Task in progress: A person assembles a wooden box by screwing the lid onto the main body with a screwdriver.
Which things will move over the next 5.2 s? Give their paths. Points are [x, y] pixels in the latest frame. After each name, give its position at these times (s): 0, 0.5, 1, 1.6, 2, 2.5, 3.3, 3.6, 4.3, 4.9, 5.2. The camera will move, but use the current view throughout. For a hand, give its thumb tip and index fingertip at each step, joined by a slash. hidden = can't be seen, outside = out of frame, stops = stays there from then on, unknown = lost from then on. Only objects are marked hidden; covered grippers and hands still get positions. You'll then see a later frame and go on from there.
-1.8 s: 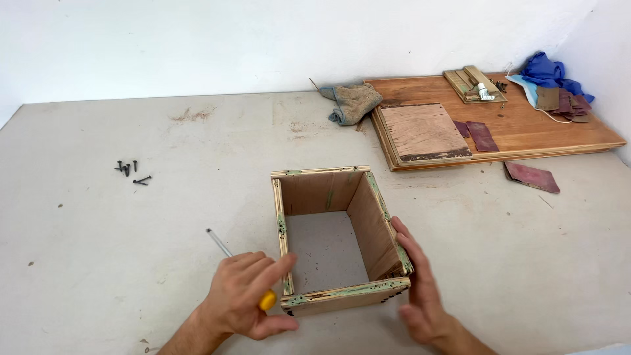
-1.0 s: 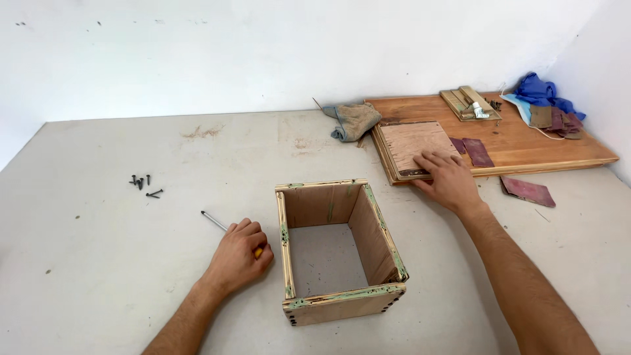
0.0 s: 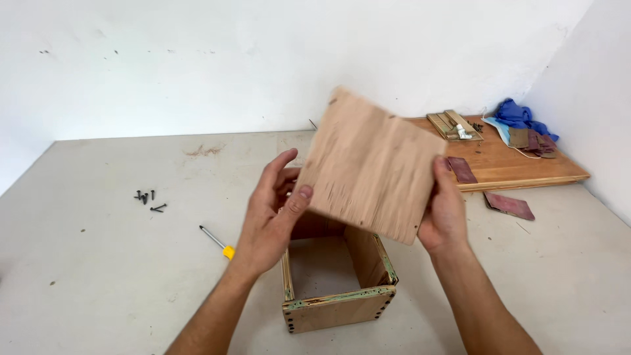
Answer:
plywood lid: [370, 166] [338, 187] [345, 207] [332, 196] [341, 240] [340, 247] [335, 243] stops
left hand: [301, 185]/[288, 155] [310, 214]/[321, 196] [347, 253]/[358, 236] [290, 133]/[294, 134] [332, 186]/[330, 189] [319, 184]/[319, 179] [269, 201]/[278, 189] [277, 205]/[288, 190] [287, 209]/[287, 193] stops
right hand: [441, 161]/[425, 158] [417, 140]/[385, 139] [377, 163]/[360, 152] [387, 207]/[376, 166] [382, 288]/[388, 214] [382, 314]/[395, 231] [406, 219]/[381, 193] [375, 229]/[374, 196] [385, 230]/[374, 209] stops

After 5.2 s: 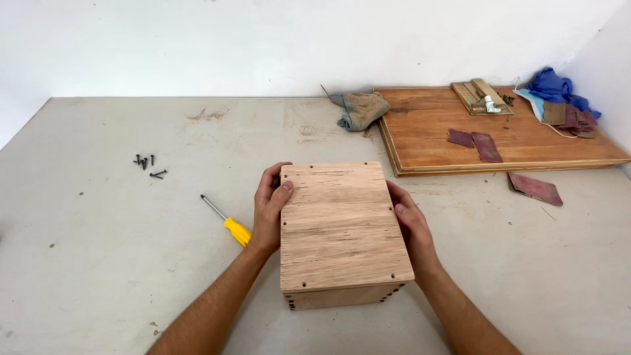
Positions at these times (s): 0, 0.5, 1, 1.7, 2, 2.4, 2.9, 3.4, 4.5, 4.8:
black screw: [157, 177] [157, 177] [181, 172] [242, 161] [298, 208] [301, 197] [286, 216] stops
black screw: [161, 173] [161, 173] [161, 173] [277, 152] [324, 207] [348, 202] [381, 190] [373, 204] hidden hidden
left hand: [290, 184]/[290, 163] [123, 160]/[120, 159] [146, 176]/[150, 162] [256, 154]/[260, 149] [318, 213]/[322, 210] [297, 201]/[301, 196] [285, 214]/[288, 215] [285, 219]/[280, 225] [293, 221]/[280, 229] [281, 218]/[279, 225]
right hand: [399, 206]/[384, 180] [420, 186]/[414, 184] [410, 187]/[405, 192] [429, 174]/[436, 165] [339, 220]/[330, 208] [356, 202]/[352, 202] [387, 195]/[373, 191] [362, 211]/[365, 217] [337, 249]/[317, 234] [322, 273]/[304, 262]

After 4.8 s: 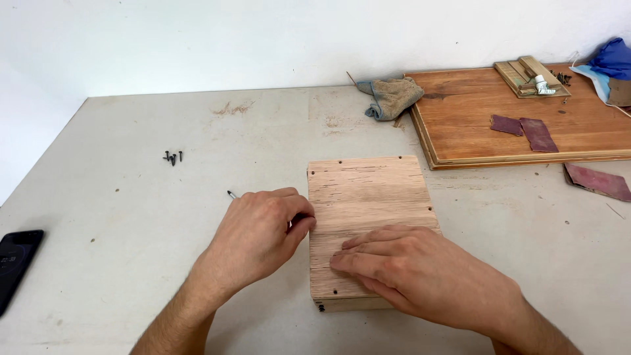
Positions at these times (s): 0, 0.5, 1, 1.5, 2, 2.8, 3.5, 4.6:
left hand: [308, 218]/[306, 225] [320, 223]/[310, 224] [316, 222]/[305, 231] [322, 222]/[305, 222] [320, 219]/[298, 232] [402, 322]/[394, 263] [399, 306]/[404, 266] [398, 307]/[405, 265]
right hand: [353, 280]/[333, 267] [354, 278]/[335, 267] [356, 278]/[335, 268] [354, 280]/[335, 267] [355, 278]/[336, 267] [443, 199]/[437, 200] [445, 203]/[439, 209] [431, 209]/[438, 217]

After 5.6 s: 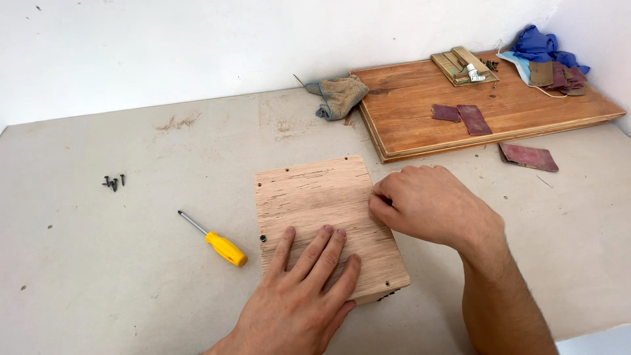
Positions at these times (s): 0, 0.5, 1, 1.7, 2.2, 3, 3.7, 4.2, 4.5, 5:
yellow-handled screwdriver: [212, 238] [212, 238] [212, 238] [214, 240] [120, 154] [108, 200] [183, 191] [127, 196] [151, 190] [159, 183]
left hand: [352, 303]/[355, 262] [352, 301]/[354, 263] [352, 302]/[353, 261] [218, 261]/[231, 244] [148, 154]/[155, 124] [118, 164]/[146, 146] [190, 164]/[225, 147] [135, 165]/[172, 152] [136, 151]/[201, 126] [158, 126]/[182, 108]
right hand: [380, 198]/[409, 214] [374, 202]/[409, 220] [376, 203]/[408, 220] [363, 183]/[384, 210] [346, 188]/[354, 137] [252, 278]/[232, 222] [258, 277]/[246, 222] [257, 276]/[239, 225] [256, 276]/[240, 226] [260, 276]/[242, 217]

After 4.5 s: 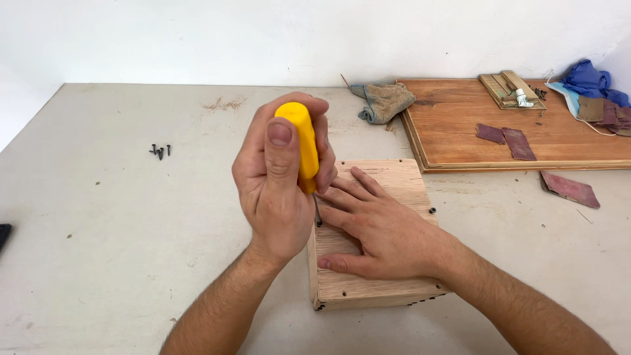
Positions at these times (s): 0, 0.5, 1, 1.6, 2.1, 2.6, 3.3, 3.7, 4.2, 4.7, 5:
yellow-handled screwdriver: [305, 163] [314, 157] [315, 165] [295, 166] [309, 157] [322, 170] [317, 124] [372, 166] [335, 151] [325, 140] [554, 139]
left hand: [278, 124]/[321, 111] [297, 104]/[314, 91] [301, 111]/[325, 116] [267, 115]/[298, 126] [286, 92]/[321, 107] [329, 137]/[356, 153] [338, 92]/[362, 107] [406, 137]/[440, 139] [328, 80]/[364, 110] [328, 21]/[339, 92] [615, 47]/[561, 107]
right hand: [318, 264]/[301, 213] [319, 265]/[303, 205] [320, 263]/[303, 205] [320, 264]/[303, 206] [321, 262]/[304, 206] [322, 263]/[301, 214] [321, 262]/[306, 207] [323, 260]/[315, 216] [322, 260]/[307, 195] [380, 224]/[375, 156] [427, 226]/[414, 187]

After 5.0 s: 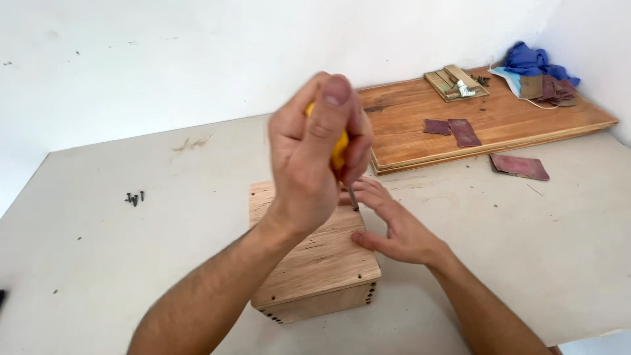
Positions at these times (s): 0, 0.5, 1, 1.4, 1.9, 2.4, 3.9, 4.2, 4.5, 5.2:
yellow-handled screwdriver: [338, 156] [360, 163] [386, 159] [391, 161] [381, 163] [400, 156] [424, 165] [390, 148] [353, 142] [247, 281]
black screw: [356, 209] [367, 210] [370, 211] [372, 211] [370, 213] [375, 211] [379, 212] [373, 212] [378, 213] hidden
left hand: [332, 91]/[345, 129] [342, 103]/[356, 135] [374, 95]/[388, 122] [385, 94]/[390, 139] [388, 118]/[376, 133] [380, 105]/[390, 118] [435, 122]/[433, 149] [399, 55]/[410, 84] [341, 45]/[368, 58] [243, 246]/[247, 229]
right hand: [350, 231]/[337, 197] [369, 231]/[350, 193] [369, 234]/[347, 199] [372, 232]/[348, 198] [375, 231]/[365, 181] [377, 232]/[363, 182] [378, 229]/[363, 179] [379, 230]/[367, 180] [381, 231]/[368, 181] [354, 221]/[339, 221]

